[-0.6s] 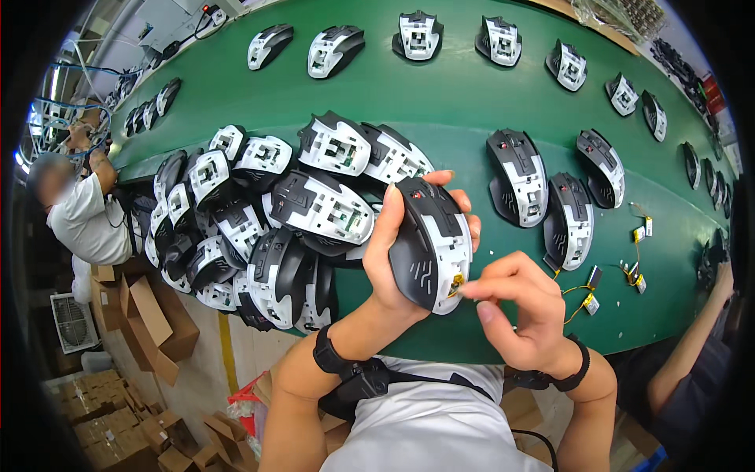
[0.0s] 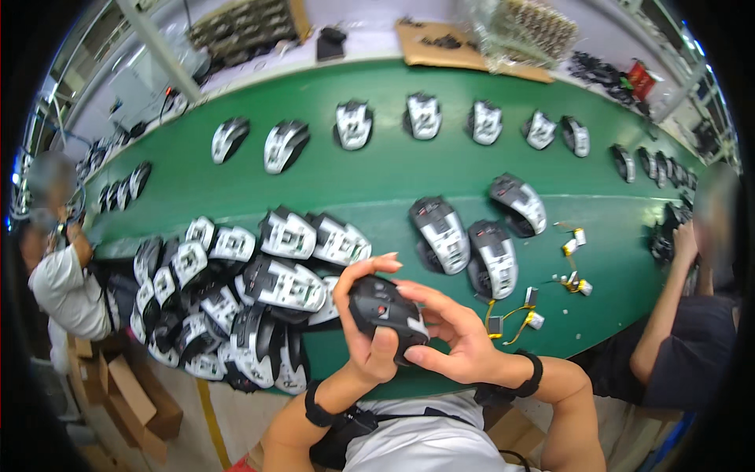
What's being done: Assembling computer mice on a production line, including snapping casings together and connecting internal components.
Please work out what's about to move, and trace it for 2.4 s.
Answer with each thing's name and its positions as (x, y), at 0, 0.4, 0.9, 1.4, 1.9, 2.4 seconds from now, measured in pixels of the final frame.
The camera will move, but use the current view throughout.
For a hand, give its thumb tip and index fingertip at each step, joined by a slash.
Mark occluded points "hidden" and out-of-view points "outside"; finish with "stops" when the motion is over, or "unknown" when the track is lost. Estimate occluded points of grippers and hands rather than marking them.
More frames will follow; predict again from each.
black and white computer mouse: (387, 319) (586, 147) (592, 150) (599, 152) stops
black and white computer mouse: (540, 130) (540, 130) (540, 130) (514, 133) (346, 275) (396, 295)
left hand: (379, 332)/(361, 252) (422, 311)/(412, 270) (424, 300)/(418, 282) (423, 309)/(421, 283) (311, 259)/(369, 235) (382, 276)/(420, 266)
right hand: (409, 360)/(402, 288) (586, 153)/(599, 150) (571, 137)/(580, 126) (518, 147)/(521, 116) (501, 335)/(489, 320) (466, 341)/(474, 321)

